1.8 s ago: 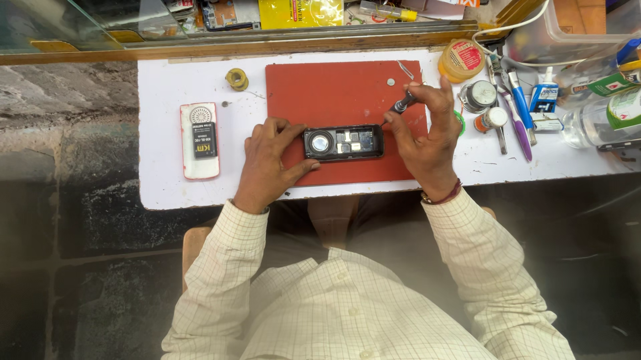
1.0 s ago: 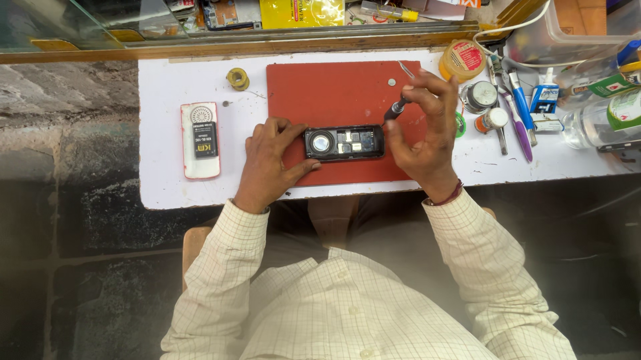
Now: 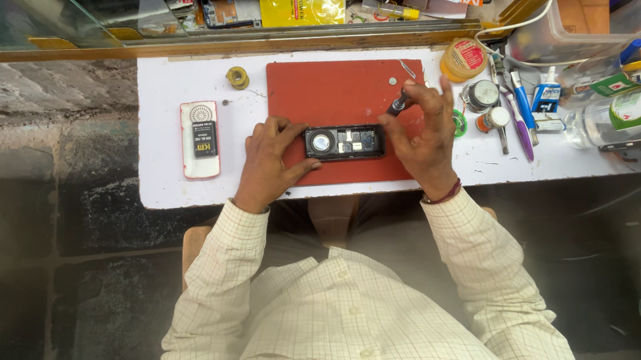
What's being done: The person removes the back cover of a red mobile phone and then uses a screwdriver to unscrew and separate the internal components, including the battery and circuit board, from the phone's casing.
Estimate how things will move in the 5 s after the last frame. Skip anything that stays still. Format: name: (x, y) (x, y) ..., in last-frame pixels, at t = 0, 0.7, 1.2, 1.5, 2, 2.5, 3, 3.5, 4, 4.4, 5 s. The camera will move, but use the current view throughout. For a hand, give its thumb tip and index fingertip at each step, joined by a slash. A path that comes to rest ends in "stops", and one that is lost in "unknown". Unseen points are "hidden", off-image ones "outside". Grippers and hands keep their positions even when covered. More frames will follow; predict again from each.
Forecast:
red and black keypad phone: (345, 142) (344, 143) (344, 143) (344, 143) (344, 143) (344, 144) (347, 139) (346, 101) (346, 145) stops
grey precision screwdriver: (398, 105) (398, 104) (394, 108) (394, 107) (403, 114) (430, 111) (437, 114) (447, 116) (447, 120) (418, 125) (354, 142)
left hand: (319, 168)/(305, 128) (318, 169)/(305, 128) (318, 169)/(305, 129) (318, 168)/(304, 128) (319, 169)/(305, 128) (319, 170)/(303, 129) (322, 161)/(310, 121) (327, 96)/(308, 84) (325, 165)/(312, 143) (318, 167)/(303, 118) (322, 169)/(307, 124)
right hand: (384, 120)/(409, 89) (389, 115)/(406, 84) (388, 121)/(405, 89) (388, 120)/(409, 87) (399, 121)/(420, 95) (416, 121)/(456, 96) (421, 121)/(465, 99) (431, 122)/(478, 100) (429, 126)/(477, 107) (401, 135)/(449, 111) (346, 155)/(379, 130)

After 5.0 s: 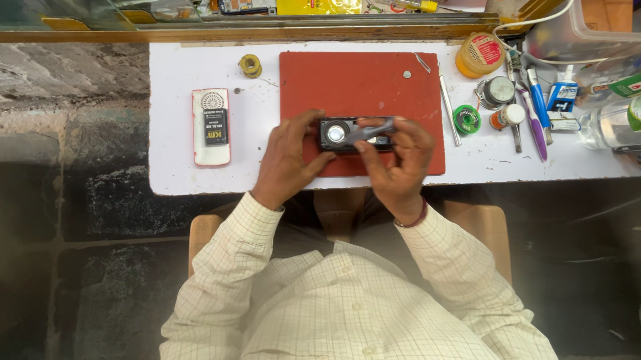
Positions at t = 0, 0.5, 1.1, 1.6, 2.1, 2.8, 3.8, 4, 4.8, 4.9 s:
grey precision screwdriver: (369, 131) (384, 151) (392, 141) (411, 144) (419, 137) (446, 119) (357, 117) (346, 116) (324, 96) (325, 94)
right hand: (359, 144)/(396, 119) (374, 163)/(425, 146) (379, 151)/(427, 143) (397, 153)/(447, 145) (407, 145)/(458, 137) (432, 125)/(485, 117) (349, 128)/(379, 112) (340, 124)/(362, 108) (312, 109)/(321, 66) (315, 106)/(323, 69)

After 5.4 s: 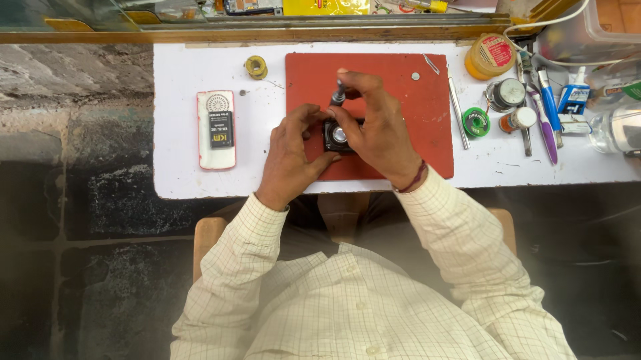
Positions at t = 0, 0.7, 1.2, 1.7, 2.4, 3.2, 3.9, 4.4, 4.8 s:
grey precision screwdriver: (338, 98) (333, 101) (339, 97) (342, 103) (330, 108) (381, 121) (386, 126) (416, 125) (420, 127)
left hand: (338, 157)/(314, 106) (338, 158)/(314, 107) (338, 157)/(316, 108) (338, 158)/(316, 108) (336, 158)/(317, 110) (338, 161)/(321, 111) (287, 110)/(284, 110) (250, 102)/(245, 102) (245, 90)/(242, 90)
right hand: (329, 110)/(340, 74) (338, 117)/(339, 85) (331, 107)/(333, 72) (334, 113)/(336, 82) (321, 112)/(323, 92) (381, 132)/(393, 120) (382, 138)/(399, 125) (413, 134)/(432, 125) (417, 134)/(437, 126)

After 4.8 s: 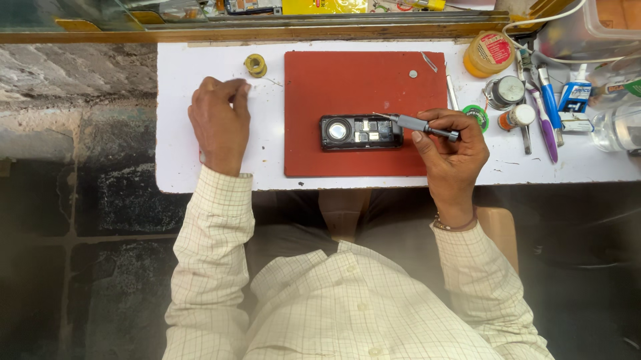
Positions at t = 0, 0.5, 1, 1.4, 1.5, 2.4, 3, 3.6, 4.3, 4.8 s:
grey precision screwdriver: (419, 125) (430, 137) (392, 159) (367, 154) (366, 153) (328, 136) (326, 133) (328, 135) (356, 131) (408, 113)
left hand: (246, 88)/(243, 89) (332, 161)/(314, 105) (344, 150)/(335, 103) (344, 148)/(335, 101) (344, 148)/(335, 101) (333, 151)/(320, 128) (333, 152)/(325, 118) (332, 151)/(323, 119) (337, 162)/(327, 108) (338, 156)/(325, 107)
right hand: (417, 133)/(436, 124) (427, 143)/(451, 130) (388, 167)/(409, 157) (363, 159)/(374, 151) (362, 157)/(371, 147) (320, 143)/(313, 123) (321, 134)/(321, 123) (322, 139)/(324, 118) (355, 139)/(349, 126) (400, 123)/(410, 99)

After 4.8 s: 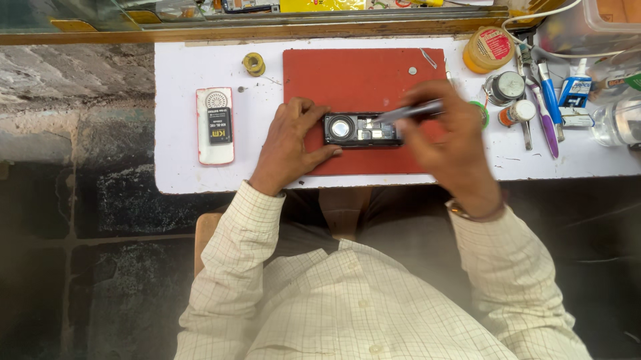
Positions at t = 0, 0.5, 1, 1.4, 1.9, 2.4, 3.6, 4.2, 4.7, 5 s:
red and black keypad phone: (364, 130) (363, 129) (363, 130) (363, 130) (365, 130) (363, 129) (365, 133) (363, 129) (361, 114) (361, 110)
grey precision screwdriver: (409, 111) (456, 121) (447, 115) (448, 116) (459, 120) (440, 137) (451, 119) (437, 110) stops
left hand: (339, 155)/(326, 106) (337, 155)/(328, 110) (337, 156)/(328, 111) (337, 156)/(328, 111) (338, 156)/(330, 112) (338, 153)/(328, 109) (339, 156)/(330, 113) (340, 151)/(328, 110) (328, 93)/(316, 104) (315, 92)/(313, 90)
right hand: (401, 122)/(410, 97) (445, 125)/(464, 111) (437, 120)/(454, 103) (439, 119)/(456, 106) (443, 123)/(470, 114) (430, 143)/(453, 127) (441, 124)/(454, 123) (389, 152)/(396, 121) (381, 108)/(382, 91) (360, 138)/(359, 97)

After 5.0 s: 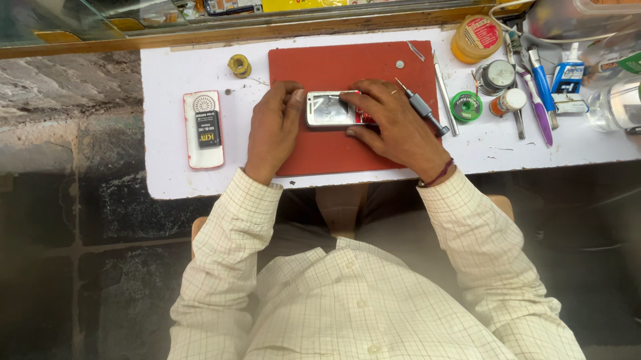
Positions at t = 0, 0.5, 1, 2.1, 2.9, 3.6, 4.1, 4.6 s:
red and black keypad phone: (348, 109) (413, 64) (355, 87) (365, 96) (353, 121) stops
grey precision screwdriver: (423, 107) (423, 107) (423, 107) hidden (441, 97) (436, 122) (441, 120) (436, 113)
left hand: (300, 93)/(299, 90) (304, 106)/(301, 101) (294, 99)/(295, 86) (323, 107)/(311, 77) (336, 134)/(324, 97) (337, 142)/(324, 102) stops
right hand: (348, 137)/(344, 96) (443, 75)/(406, 59) (359, 119)/(354, 84) (393, 84)/(369, 90) (432, 107)/(447, 96) (425, 126)/(434, 109) (431, 125)/(441, 113) (414, 112)/(424, 112)

